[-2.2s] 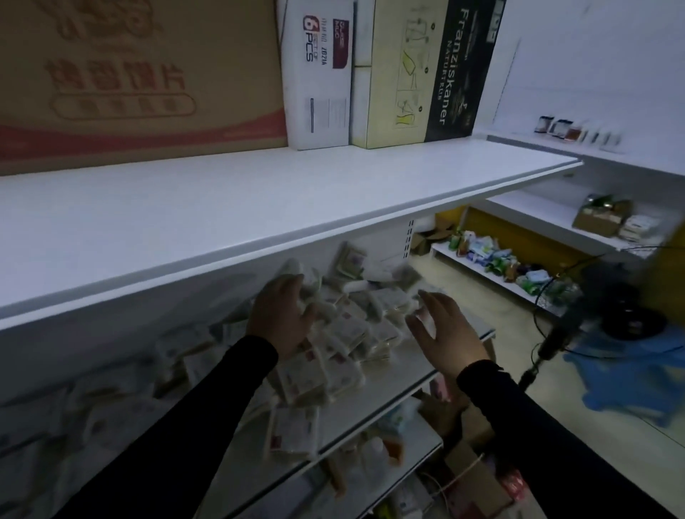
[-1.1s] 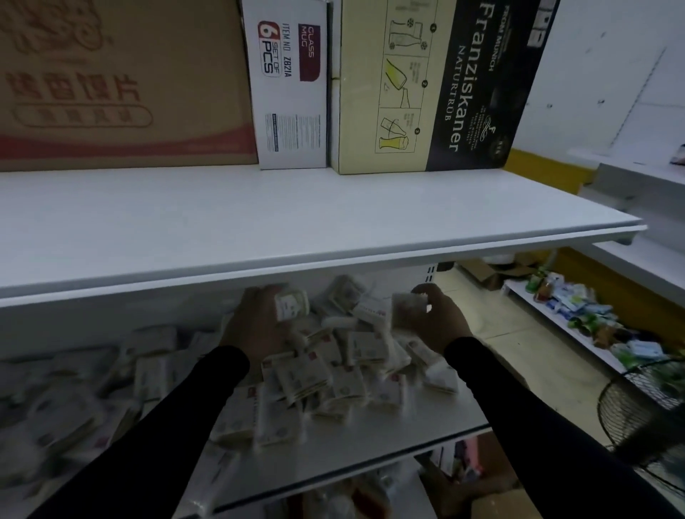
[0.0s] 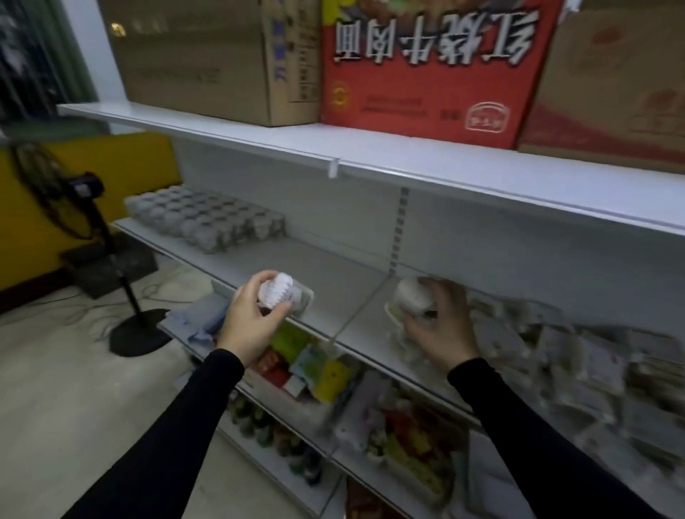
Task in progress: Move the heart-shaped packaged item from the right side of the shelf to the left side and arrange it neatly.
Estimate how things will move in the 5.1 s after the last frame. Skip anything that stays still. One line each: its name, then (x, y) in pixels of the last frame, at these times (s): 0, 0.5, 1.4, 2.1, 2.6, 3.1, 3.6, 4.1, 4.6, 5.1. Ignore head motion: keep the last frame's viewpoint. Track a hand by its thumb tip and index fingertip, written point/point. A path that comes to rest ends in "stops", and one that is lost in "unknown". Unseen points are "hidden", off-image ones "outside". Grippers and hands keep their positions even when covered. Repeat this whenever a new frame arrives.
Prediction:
heart-shaped cotton swab box: (285, 294) (201, 267) (216, 243) (213, 237) (216, 239) (218, 241) (228, 235) (237, 234) stops
heart-shaped cotton swab box: (412, 300) (293, 270) (261, 242) (248, 229) stops
left hand: (293, 298)/(283, 276) (207, 272)/(203, 253) (224, 256)/(218, 236) (225, 256)/(213, 232) (227, 256)/(218, 236) (227, 257)/(216, 239) (237, 249)/(225, 236) (242, 249)/(232, 244) (239, 250)/(229, 242) (234, 224)/(239, 222)
right hand: (400, 311)/(409, 290) (286, 281)/(299, 259) (258, 253)/(272, 237) (244, 244)/(259, 228) (243, 242)/(258, 228) (243, 240)/(259, 225) (267, 261)/(287, 254) (263, 257)/(286, 252) (262, 256)/(285, 252) (277, 240)/(298, 229)

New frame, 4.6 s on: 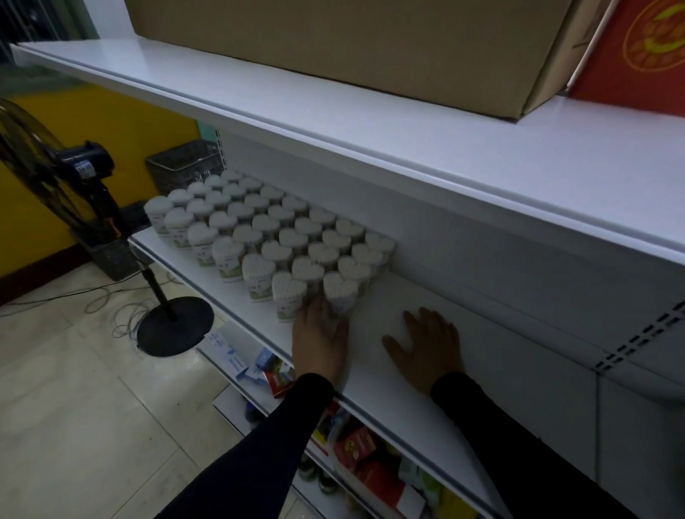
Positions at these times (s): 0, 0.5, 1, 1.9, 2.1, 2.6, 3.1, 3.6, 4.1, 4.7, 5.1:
left hand: (344, 318)/(322, 297) (366, 309)/(361, 288) outside/(677, 449) unknown
right hand: (390, 338)/(407, 309) (443, 338)/(466, 303) outside unknown

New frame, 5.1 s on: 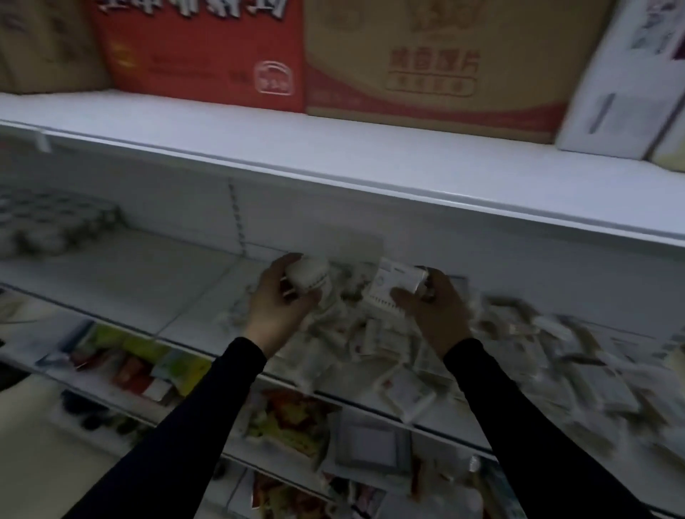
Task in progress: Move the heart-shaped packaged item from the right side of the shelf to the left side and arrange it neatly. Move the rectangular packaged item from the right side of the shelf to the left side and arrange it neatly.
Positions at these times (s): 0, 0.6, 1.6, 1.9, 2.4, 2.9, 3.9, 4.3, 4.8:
heart-shaped cotton swab box: (308, 276) outside (6, 252) (11, 247) (17, 244) (11, 243) stops
rectangular cotton swab packet: (395, 286) (146, 282) (115, 252) (116, 253) (114, 253) (121, 247) (156, 239) (163, 255) (178, 236)
rectangular cotton swab packet: (391, 296) (129, 292) (96, 255) (96, 255) (92, 254) (93, 251) (78, 242) (89, 240) (90, 244)
left hand: (316, 289)/(303, 259) (5, 301)/outside (15, 256)/outside (19, 252)/(1, 234) (24, 250)/(7, 233) (26, 241)/(30, 237) (78, 252)/(75, 228) (85, 251)/(78, 242) (90, 254)/(85, 245)
right hand: (394, 294)/(404, 278) (139, 288)/(149, 271) (102, 253)/(114, 245) (101, 254)/(115, 245) (97, 253)/(112, 244) (103, 242)/(117, 240) (138, 230)/(156, 219) (145, 250)/(159, 231) (164, 231)/(177, 222)

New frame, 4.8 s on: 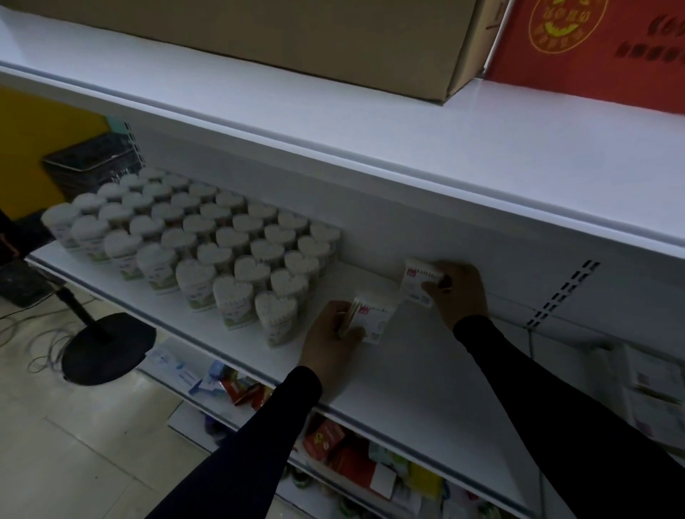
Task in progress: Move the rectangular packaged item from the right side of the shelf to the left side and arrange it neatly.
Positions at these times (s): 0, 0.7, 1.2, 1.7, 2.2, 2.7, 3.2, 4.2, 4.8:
rectangular cotton swab packet: (422, 282) (423, 278) (424, 268) stops
rectangular cotton swab packet: (369, 319) (378, 316) (420, 299) (418, 288) stops
rectangular cotton swab packet: hidden hidden hidden hidden hidden (684, 486) outside (591, 449) (586, 447)
rectangular cotton swab packet: (653, 417) (653, 417) (653, 417) (653, 417) (653, 417) (653, 417) (653, 417) (642, 420) (638, 454)
left hand: (360, 329)/(360, 317) (367, 324)/(365, 312) (387, 338)/(367, 297) (386, 347)/(364, 300) (384, 345)/(363, 299) (397, 344)/(385, 307) (590, 457)/(586, 398) (561, 418)/(551, 415) (598, 430)/(569, 406)
right hand: (427, 285)/(437, 269) (431, 279)/(442, 274) (421, 304)/(439, 307) (421, 294)/(438, 293) (422, 292)/(439, 296) (458, 323)/(482, 304) outside (645, 428)/(664, 388) (657, 456)/(647, 445)

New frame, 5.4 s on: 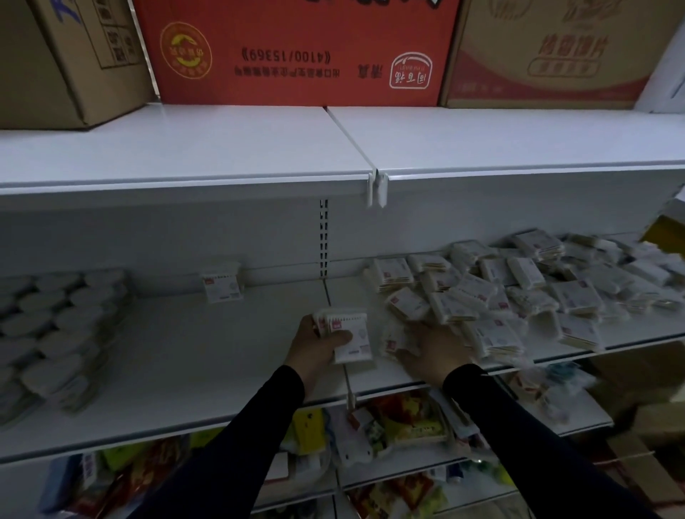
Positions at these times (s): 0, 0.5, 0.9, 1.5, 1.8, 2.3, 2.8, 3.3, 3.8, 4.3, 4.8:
rectangular cotton swab packet: (331, 334) (305, 332) (308, 320) (286, 323) (260, 331) (165, 352) (140, 347) (148, 345) (152, 343) (147, 356) (133, 366)
rectangular cotton swab packet: (349, 336) (323, 332) (323, 321) (302, 324) (278, 331) (193, 347) (173, 345) (180, 345) (183, 342) (180, 352) (173, 361)
rectangular cotton swab packet: (395, 339) (383, 314) (342, 317) (320, 323) (296, 330) (216, 342) (198, 340) (204, 340) (206, 337) (213, 326) (218, 304)
rectangular cotton swab packet: (408, 304) (408, 304) (408, 304) (371, 323) (372, 324) (262, 309) (213, 288) (216, 285) (198, 279) stops
left hand: (348, 335)/(341, 321) (322, 328)/(304, 316) (340, 320)/(308, 307) (316, 324)/(285, 306) (290, 330)/(257, 311) (203, 345)/(171, 328) (186, 342)/(173, 331) (191, 344)/(169, 329) (196, 340)/(173, 325) (174, 341)/(167, 333) (162, 354)/(159, 345)
right hand: (397, 347)/(406, 320) (374, 310)/(378, 307) (347, 323)/(343, 322) (371, 318)/(369, 308) (362, 324)/(379, 304) (267, 311)/(285, 310) (222, 296)/(240, 288) (223, 294)/(240, 290) (199, 306)/(206, 320) (212, 321)/(217, 320) (221, 306)/(235, 304)

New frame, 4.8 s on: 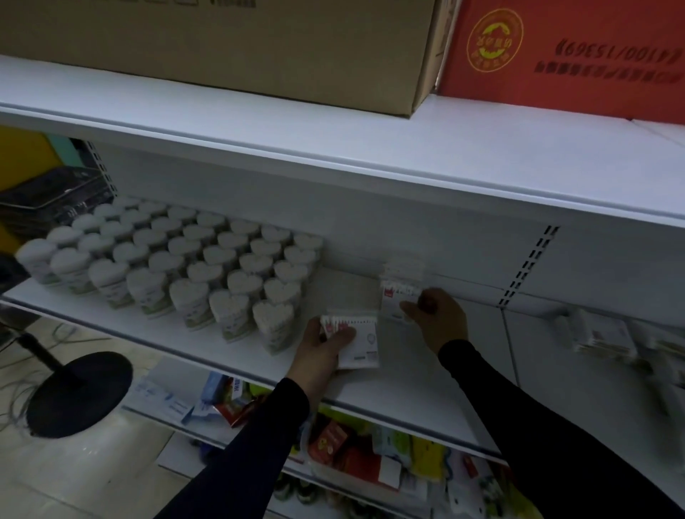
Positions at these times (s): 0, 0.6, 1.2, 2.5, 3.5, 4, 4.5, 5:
rectangular cotton swab packet: (335, 337) (343, 337) (353, 333) (350, 338) (402, 323) (395, 320) stops
rectangular cotton swab packet: (355, 341) (362, 342) (377, 341) (398, 307) (400, 297) (400, 297) (400, 297) hidden
rectangular cotton swab packet: (400, 301) (401, 298) (402, 286) (402, 286) (402, 286) (402, 286) (402, 286) hidden
left hand: (351, 332)/(346, 321) (358, 332)/(352, 323) (376, 329)/(366, 317) (349, 328)/(350, 323) (368, 337)/(354, 309) (372, 363)/(345, 316) (373, 360)/(345, 316) (522, 367)/(496, 316)
right hand: (404, 304)/(416, 307) (403, 302)/(418, 307) (399, 312)/(402, 319) (401, 311)/(417, 310) (406, 324)/(429, 336) (400, 322)/(418, 332) (413, 321)/(429, 318) (579, 389)/(597, 365)

